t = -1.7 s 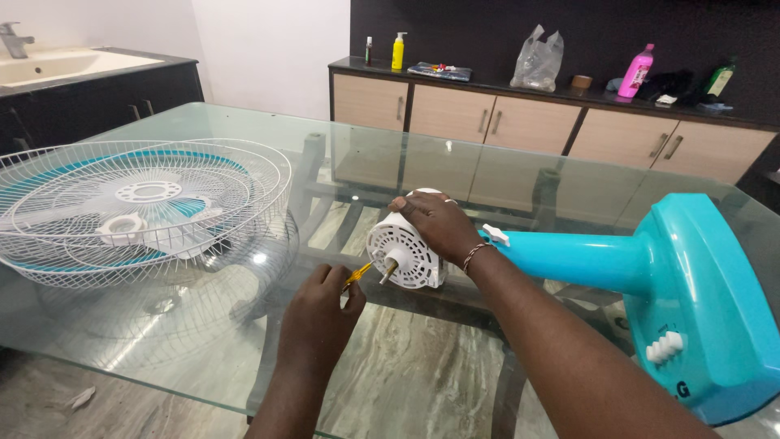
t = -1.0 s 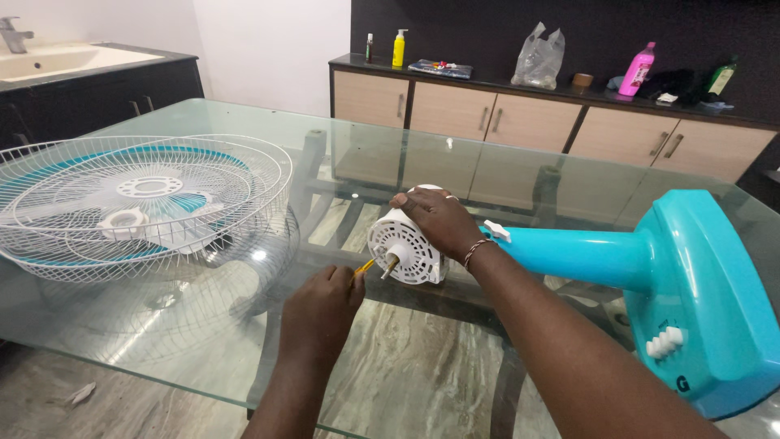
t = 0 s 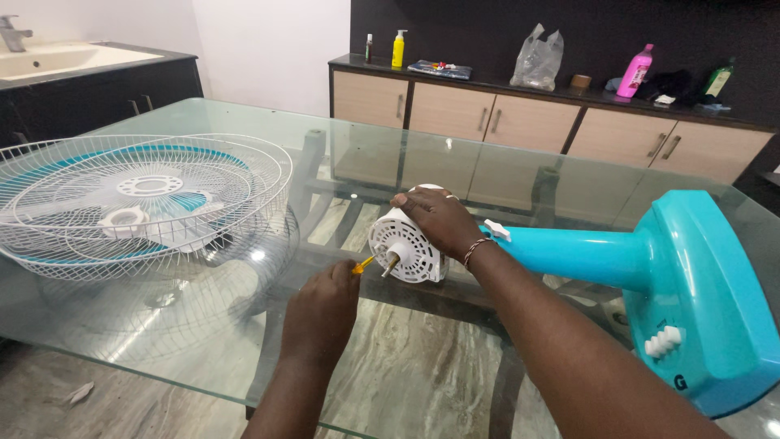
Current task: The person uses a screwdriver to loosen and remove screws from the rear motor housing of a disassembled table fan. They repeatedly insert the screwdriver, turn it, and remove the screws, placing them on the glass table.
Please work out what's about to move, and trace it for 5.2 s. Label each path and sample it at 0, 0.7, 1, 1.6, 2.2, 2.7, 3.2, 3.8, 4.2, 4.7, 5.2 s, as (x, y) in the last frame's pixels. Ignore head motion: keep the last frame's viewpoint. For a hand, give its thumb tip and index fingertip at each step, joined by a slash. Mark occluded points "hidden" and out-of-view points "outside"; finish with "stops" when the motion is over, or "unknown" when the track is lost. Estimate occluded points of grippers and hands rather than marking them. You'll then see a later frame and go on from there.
yellow screwdriver: (363, 265) (364, 263) (370, 261) (368, 262) (368, 263) (371, 262) (368, 261) (366, 262) (362, 244) (355, 237) (356, 238)
left hand: (359, 277)/(349, 270) (362, 273)/(350, 271) (365, 269)/(347, 288) (367, 276)/(352, 276) (365, 275)/(356, 265) (365, 272)/(353, 283) (363, 270)/(352, 267) (377, 263)/(357, 259) (364, 256)/(350, 259) (384, 243)/(377, 254) (380, 231)/(379, 249)

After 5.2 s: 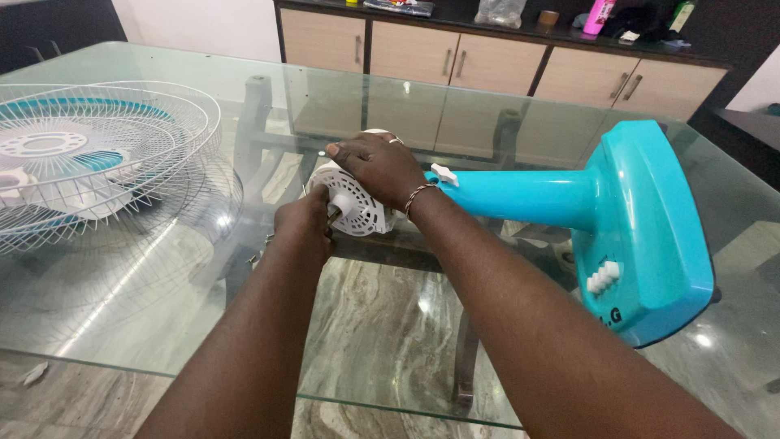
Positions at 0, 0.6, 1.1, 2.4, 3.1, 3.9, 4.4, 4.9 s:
yellow screwdriver: (298, 194) (299, 195) hidden (301, 222) (306, 223) (312, 220) (313, 212) hidden
left hand: (325, 186)/(326, 204) (327, 191)/(322, 207) (319, 185)/(328, 201) (301, 231)/(304, 210) (307, 232)/(307, 214) (303, 216)/(309, 223) (310, 217)/(305, 228) (315, 215)/(297, 217)
right hand: (331, 150)/(336, 153) (330, 152)/(337, 159) (329, 153)/(334, 156) (328, 149)/(337, 117) (328, 160)/(332, 158) stops

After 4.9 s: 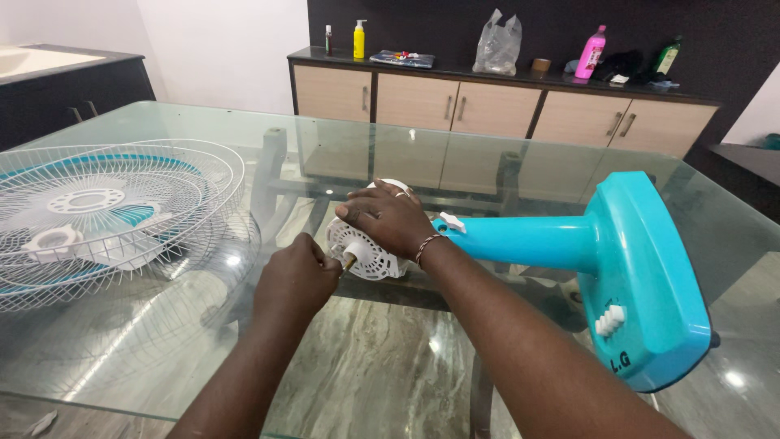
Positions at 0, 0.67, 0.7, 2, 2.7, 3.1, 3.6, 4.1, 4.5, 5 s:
left hand: (331, 261)/(314, 263) (317, 265)/(315, 273) (318, 265)/(314, 274) (336, 251)/(335, 257) (335, 233)/(337, 252) (336, 241)/(333, 258) (331, 237)/(336, 251) (335, 243)/(336, 257) (330, 236)/(339, 252) (332, 236)/(338, 253)

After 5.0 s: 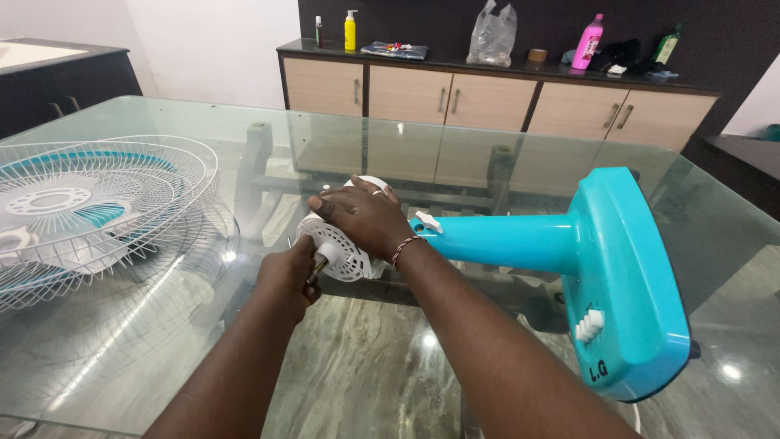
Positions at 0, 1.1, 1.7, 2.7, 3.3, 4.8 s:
yellow screwdriver: hidden (303, 286) (224, 273) (228, 275) (230, 272) (229, 282)
small metal screw: hidden (308, 255) (253, 290) stops
left hand: (309, 236)/(316, 253) (310, 237)/(316, 248) (246, 283)/(235, 284) (241, 284)/(233, 290) (245, 278)/(234, 286) (274, 281)/(239, 241)
right hand: (314, 205)/(319, 205) (313, 209)/(318, 207) (313, 211)/(321, 204) (321, 274)/(307, 234) (341, 271)/(316, 258) (395, 251)/(362, 207)

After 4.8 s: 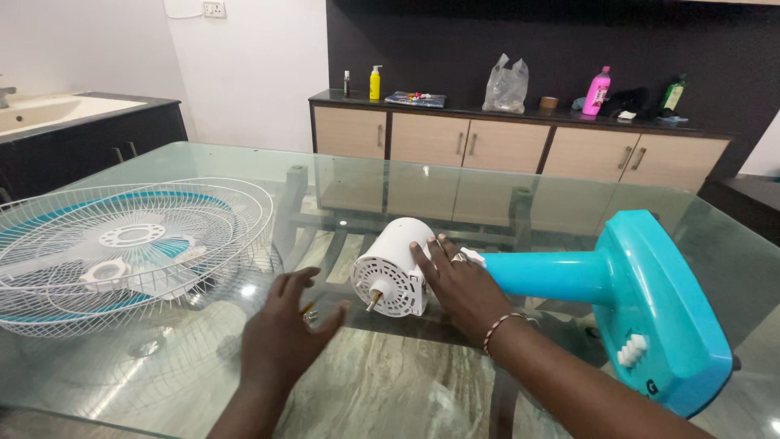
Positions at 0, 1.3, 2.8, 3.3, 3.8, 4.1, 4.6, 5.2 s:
yellow screwdriver: (306, 309) (351, 303) (354, 305) (361, 304) (383, 304) (410, 300) (391, 300) (387, 311)
turquoise table fan body with white motor: (545, 276) (567, 273) (551, 265) (542, 263) stops
left hand: (345, 308)/(314, 272) (379, 282)/(372, 280) (368, 275)/(367, 279) (371, 273)/(369, 278) (365, 270)/(371, 273) (349, 268)/(369, 274) (363, 273)/(373, 273) (369, 276)/(370, 274)
right hand: (448, 283)/(418, 242) (465, 273)/(427, 226) (462, 286)/(464, 239) (369, 336)/(383, 304) (387, 320)/(389, 300) (405, 309)/(416, 294) (388, 312)/(392, 291) (372, 319)/(378, 289)

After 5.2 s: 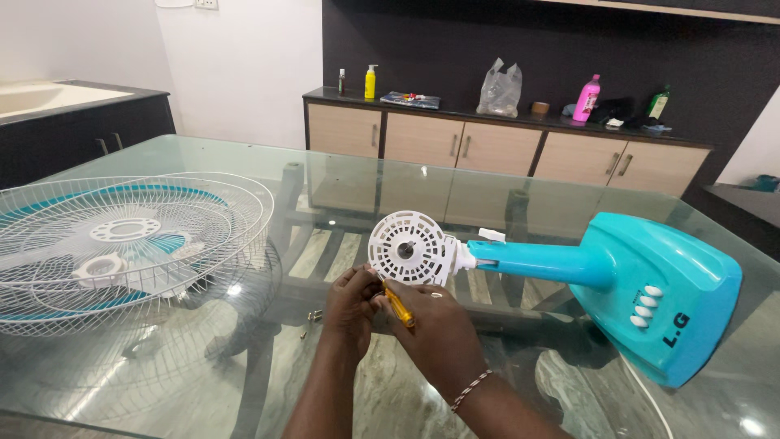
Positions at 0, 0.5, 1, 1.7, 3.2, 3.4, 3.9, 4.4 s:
yellow screwdriver: (396, 304) (396, 295) (394, 294) (468, 221) (465, 236) (472, 244) stops
turquoise table fan body with white motor: (542, 262) (544, 263) (543, 265) (547, 263) (554, 270) (555, 272) (554, 273) (552, 278)
left hand: (373, 271)/(374, 269) (375, 271)/(375, 267) (377, 270)/(380, 268) (380, 269)/(375, 272) (390, 270)/(378, 205) (400, 259)/(388, 218) (378, 231)/(374, 242) (372, 236)/(369, 247)
right hand: (381, 311)/(387, 282) (385, 298)/(387, 277) (382, 292)/(384, 274) (465, 295)/(464, 242) (470, 282)/(460, 256) (481, 290)/(468, 265) stops

